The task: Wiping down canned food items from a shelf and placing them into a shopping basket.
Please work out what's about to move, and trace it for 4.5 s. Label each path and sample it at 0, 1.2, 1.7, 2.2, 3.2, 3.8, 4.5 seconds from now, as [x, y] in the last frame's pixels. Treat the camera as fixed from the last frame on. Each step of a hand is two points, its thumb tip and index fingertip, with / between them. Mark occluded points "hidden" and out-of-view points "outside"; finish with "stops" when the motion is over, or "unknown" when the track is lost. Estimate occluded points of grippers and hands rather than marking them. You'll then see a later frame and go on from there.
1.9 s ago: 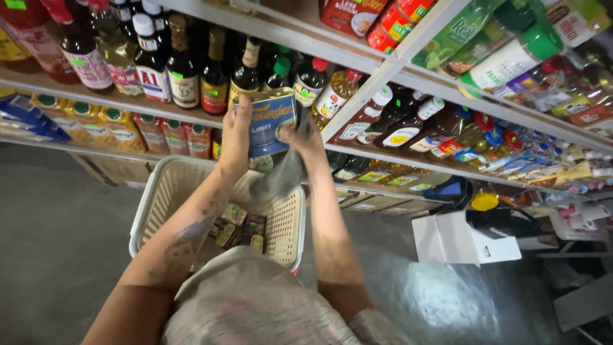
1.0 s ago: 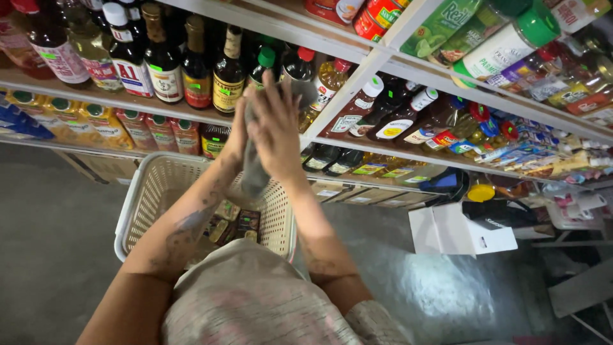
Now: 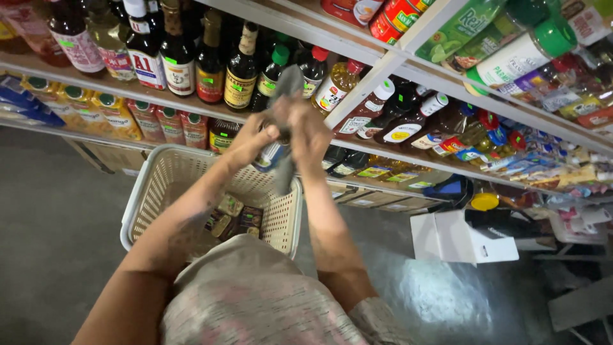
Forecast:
light blue Founders Light can: [271, 146] [289, 106] [278, 109] [296, 94] [366, 1] outside outside
grey cloth: [285, 120] [318, 132] [301, 90] [333, 138] [362, 62] [363, 72] [366, 58]
red luncheon meat can: [351, 10] [351, 10] [351, 10] [351, 10] outside outside outside
left hand: [279, 132]/[288, 124] [301, 133]/[282, 90] [279, 99]/[270, 78] [298, 94]/[271, 55] [355, 26]/outside [356, 25]/outside [359, 21]/outside
right hand: [288, 109]/[276, 108] [339, 111]/[342, 90] [272, 125]/[269, 104] [341, 106]/[348, 89] [368, 27]/[386, 30] [373, 24]/[382, 34] [375, 17]/outside

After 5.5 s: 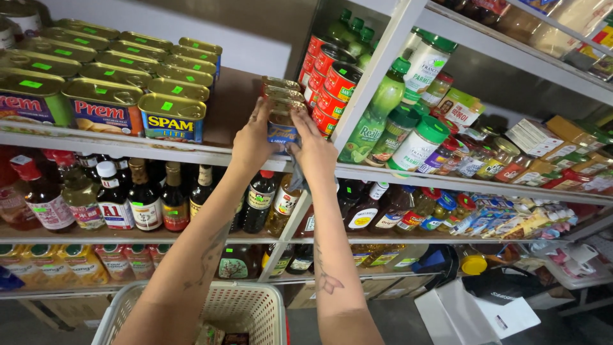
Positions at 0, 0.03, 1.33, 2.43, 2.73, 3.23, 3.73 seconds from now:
left hand: [281, 149]/[267, 101] [281, 149]/[261, 100] [287, 155]/[264, 118] [276, 117]/[258, 93] [266, 84]/[264, 109] [282, 99]/[262, 103] [286, 100]/[261, 103]
right hand: [290, 146]/[292, 110] [292, 144]/[297, 109] [297, 149]/[309, 127] [287, 148]/[291, 103] [287, 148]/[289, 111] stops

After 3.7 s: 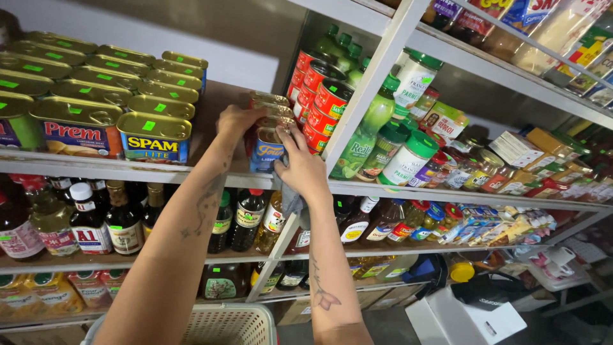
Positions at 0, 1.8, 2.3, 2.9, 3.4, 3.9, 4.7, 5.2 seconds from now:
light blue Founders Light can: [270, 149] hidden hidden hidden [245, 173] stops
dark blue Founders Classic can: hidden hidden outside outside [141, 302] [191, 268] [186, 273] [194, 269]
grey cloth: [290, 195] outside outside outside [220, 259] [198, 263] [204, 272] [218, 291]
left hand: [270, 114]/[245, 116] outside outside outside [142, 300]/[145, 288] [203, 286]/[184, 248] [173, 259]/[182, 263] [157, 251]/[173, 235]
right hand: [278, 164]/[278, 129] outside/[194, 338] outside outside [239, 230]/[261, 222] [186, 241]/[174, 241] [195, 249]/[206, 218] [212, 266]/[218, 240]

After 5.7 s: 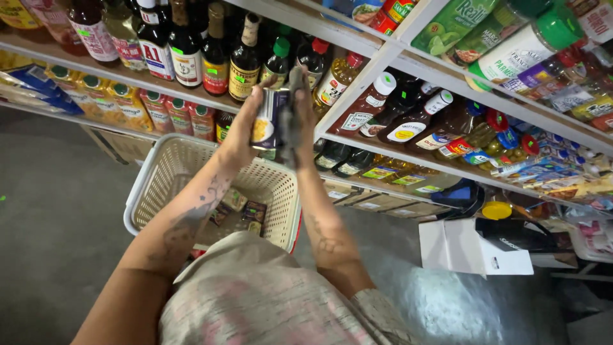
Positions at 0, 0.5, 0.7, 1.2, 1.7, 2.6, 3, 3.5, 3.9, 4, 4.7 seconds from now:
dark blue Founders Classic can: [270, 119] [260, 108] [277, 120] [294, 136] [293, 106] [290, 98] [294, 120] [293, 115] [293, 104] [296, 99] [287, 120]
grey cloth: [290, 120] [290, 134] [313, 121] [307, 122] [302, 143] [311, 113] [315, 131] [322, 118] [318, 117] [321, 119] [298, 104]
left hand: [245, 88]/[281, 91] [268, 96]/[269, 94] [287, 152]/[253, 70] [294, 160]/[282, 74] [315, 124]/[270, 61] [255, 77]/[295, 97] [303, 142]/[294, 101] [293, 108]/[285, 94] [256, 87]/[292, 89] [258, 80]/[295, 88] [296, 143]/[291, 100]
right hand: [281, 120]/[288, 81] [294, 118]/[304, 106] [314, 110]/[316, 96] [300, 108]/[295, 105] [296, 138]/[325, 95] [259, 140]/[263, 113] [320, 101]/[321, 93] [329, 98]/[320, 104] [312, 119]/[335, 98] [295, 127]/[326, 109] [290, 110]/[287, 92]

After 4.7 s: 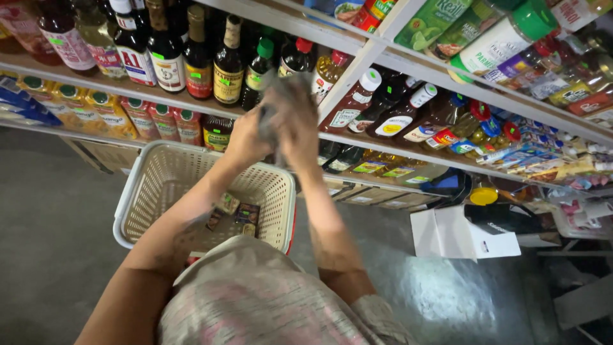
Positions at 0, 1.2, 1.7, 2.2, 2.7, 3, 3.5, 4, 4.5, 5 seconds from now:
dark blue Founders Classic can: [272, 120] [271, 112] [270, 131] [264, 107] [273, 122] [271, 116] [244, 104] [261, 106] [276, 95] [271, 65]
grey cloth: [282, 103] [295, 132] [280, 120] [292, 122] [274, 90] [283, 103] [252, 121] [283, 129] [296, 141] [320, 130]
left hand: [284, 142]/[274, 99] [226, 69]/[248, 77] [258, 97]/[286, 103] [232, 82]/[271, 89] [289, 149]/[279, 90] [287, 147]/[271, 82] [217, 87]/[246, 89] [227, 81]/[262, 86] [278, 97]/[266, 77] [280, 89]/[246, 30]
right hand: [274, 110]/[270, 91] [284, 121]/[317, 110] [286, 112]/[286, 90] [291, 122]/[290, 109] [281, 92]/[285, 56] [286, 100]/[275, 84] [251, 114]/[265, 77] [288, 106]/[279, 83] [296, 113]/[299, 107] [322, 96]/[342, 70]

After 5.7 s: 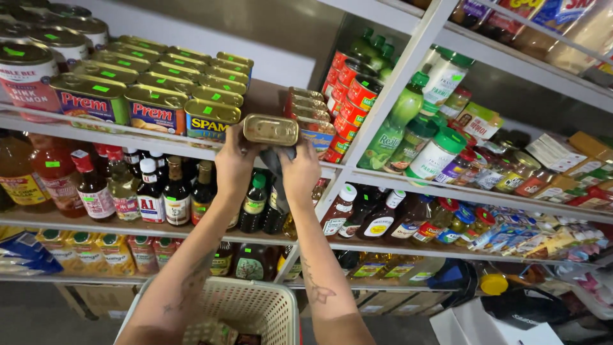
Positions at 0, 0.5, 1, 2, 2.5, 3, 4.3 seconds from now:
dark blue Founders Classic can: [269, 135] [271, 134] [269, 131] [268, 124] [267, 121] [267, 120] hidden
grey cloth: [277, 168] [275, 170] [271, 158] [271, 169] [275, 177] [278, 179] [266, 235]
left hand: [266, 146]/[246, 123] [266, 146]/[248, 117] [260, 139]/[256, 118] [265, 135]/[248, 137] [262, 136]/[253, 140] [262, 139]/[252, 138] [250, 245]/[241, 238]
right hand: [275, 151]/[295, 135] [274, 149]/[293, 153] [278, 148]/[288, 151] [271, 167]/[280, 153] [271, 167]/[281, 157] [271, 167]/[277, 157] [274, 221]/[279, 209]

